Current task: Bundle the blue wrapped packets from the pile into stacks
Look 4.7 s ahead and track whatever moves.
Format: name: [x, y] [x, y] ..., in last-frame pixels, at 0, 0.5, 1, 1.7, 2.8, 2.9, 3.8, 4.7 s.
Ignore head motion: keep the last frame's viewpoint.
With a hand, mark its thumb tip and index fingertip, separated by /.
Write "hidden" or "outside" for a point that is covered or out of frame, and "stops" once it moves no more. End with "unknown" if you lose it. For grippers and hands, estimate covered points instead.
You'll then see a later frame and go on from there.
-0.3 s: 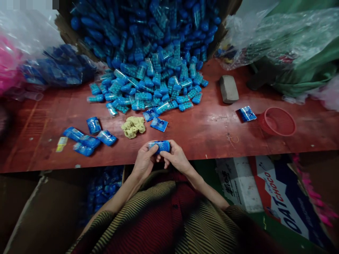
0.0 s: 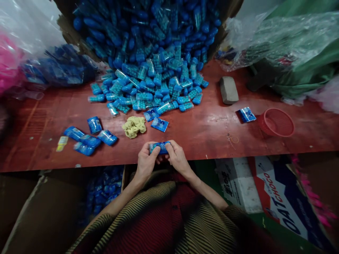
blue bottle with label sleeve: [160, 148] [159, 147] [158, 147] [156, 147] [157, 146] [157, 146] hidden [47, 144]
right hand: [167, 144]/[165, 149] [161, 149]/[162, 140] [161, 151]/[162, 143] [160, 156]/[155, 143] [163, 148]/[163, 147] [162, 147]/[163, 147] [161, 134]/[159, 131] [154, 129]/[152, 123]

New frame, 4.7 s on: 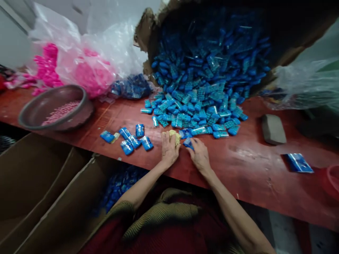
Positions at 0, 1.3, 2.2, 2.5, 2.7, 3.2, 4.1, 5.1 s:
small blue candy bottle: [199, 131] [199, 131] [206, 136] [208, 138] [212, 143] stops
blue label sleeve: [189, 143] [192, 145] [195, 143] [195, 145] [198, 146] [200, 146] [199, 150] [200, 157]
left hand: [180, 143]/[176, 135] [192, 146]/[187, 148] [193, 141]/[189, 142] [194, 144]/[189, 143] [198, 146]/[193, 145] [199, 146]/[194, 147] [190, 148]/[190, 152] [195, 152]/[191, 156]
right hand: [187, 147]/[186, 140] [195, 142]/[194, 150] [200, 132]/[195, 128] [212, 142]/[207, 134] [199, 147]/[198, 142] [199, 147]/[198, 154] [205, 145]/[199, 144] [196, 151]/[195, 146]

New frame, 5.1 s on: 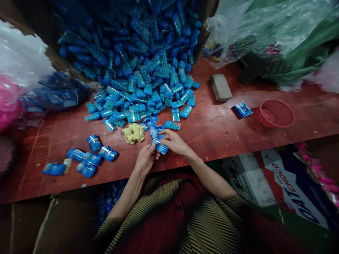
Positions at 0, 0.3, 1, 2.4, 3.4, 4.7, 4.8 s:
small blue candy bottle: [173, 126] [170, 125] [174, 136] [167, 143] [160, 150] stops
blue label sleeve: [161, 147] [158, 146] [159, 142] [155, 143] [158, 148] stops
left hand: [158, 143]/[157, 148] [155, 143]/[157, 145] [154, 141]/[155, 143] [150, 141]/[153, 144] [156, 144]/[159, 139] [163, 146]/[167, 148] [163, 146]/[167, 147]
right hand: [159, 141]/[157, 136] [165, 131]/[164, 124] [177, 133]/[176, 126] [167, 148]/[174, 138] [164, 156]/[164, 140] [164, 158]/[158, 139] [165, 156]/[158, 139]

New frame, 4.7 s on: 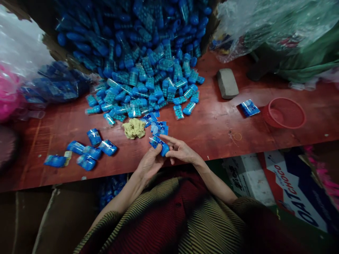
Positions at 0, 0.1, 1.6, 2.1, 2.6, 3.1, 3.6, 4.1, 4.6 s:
small blue candy bottle: [159, 145] [159, 145] [86, 141] stops
blue label sleeve: [159, 145] [159, 145] [86, 141] stops
blue label sleeve: [160, 128] [160, 128] [160, 128] [159, 130] [158, 129] [154, 130] [155, 133] [160, 135] [158, 136]
left hand: [163, 143]/[167, 145] [163, 143]/[167, 144] [105, 146]/[81, 138] [133, 132]/[136, 127] [141, 131]/[138, 122] [158, 133]/[156, 132] [159, 133]/[157, 133] [157, 133]/[157, 134] [153, 135]/[156, 140]
right hand: [164, 155]/[158, 136] [165, 154]/[158, 136] [161, 149]/[156, 142] [164, 131]/[162, 125] [161, 130]/[163, 128] [162, 130]/[160, 133] [158, 131]/[160, 136] [166, 117]/[169, 120] [175, 118]/[176, 108]

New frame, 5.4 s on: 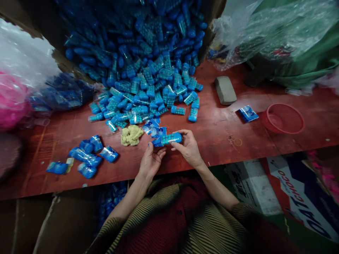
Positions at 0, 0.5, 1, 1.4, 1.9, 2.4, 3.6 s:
small blue candy bottle: [172, 139] [170, 141] [170, 142] [166, 147] [163, 148] [167, 151] [164, 153]
blue label sleeve: [157, 142] [155, 141] [156, 141] [157, 144] [155, 144] [160, 149] [162, 154]
left hand: [153, 141]/[157, 141] [152, 140]/[155, 139] [151, 139]/[154, 138] [154, 142]/[158, 143] [159, 145]/[160, 143] [159, 146]/[162, 143] [156, 151]/[163, 151]
right hand: [172, 143]/[178, 133] [170, 148]/[177, 137] [170, 149]/[176, 137] [169, 153]/[170, 146] [169, 151]/[172, 145] [170, 154]/[175, 141] [166, 156]/[164, 143]

